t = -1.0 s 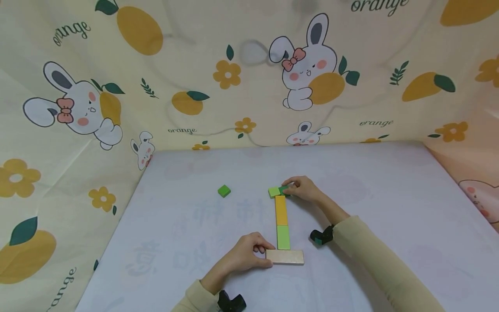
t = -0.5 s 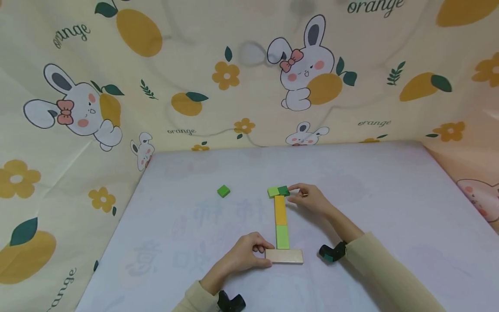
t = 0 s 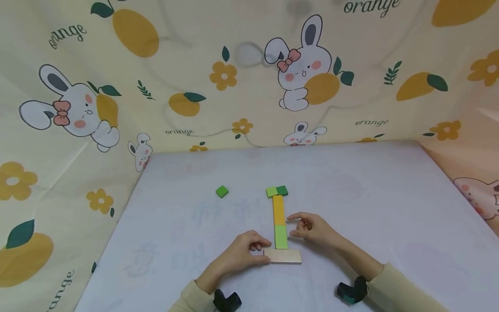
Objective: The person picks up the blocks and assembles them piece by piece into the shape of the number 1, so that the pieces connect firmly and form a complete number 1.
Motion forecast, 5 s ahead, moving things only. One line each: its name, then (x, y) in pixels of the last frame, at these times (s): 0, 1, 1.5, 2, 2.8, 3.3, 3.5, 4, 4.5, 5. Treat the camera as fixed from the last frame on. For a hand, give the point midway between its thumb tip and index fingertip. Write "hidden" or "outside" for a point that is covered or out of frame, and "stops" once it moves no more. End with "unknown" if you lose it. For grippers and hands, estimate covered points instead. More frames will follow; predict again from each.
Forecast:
medium green square block: (222, 192) (222, 192) (222, 190) (222, 191) (225, 191) (229, 190) (232, 190) (240, 192) (250, 194) (257, 194)
left hand: (275, 252) (237, 201) (227, 193) (225, 193) (227, 193) (232, 192) (235, 193) (243, 194) (254, 195) (261, 195)
right hand: (294, 227) (290, 248) stops

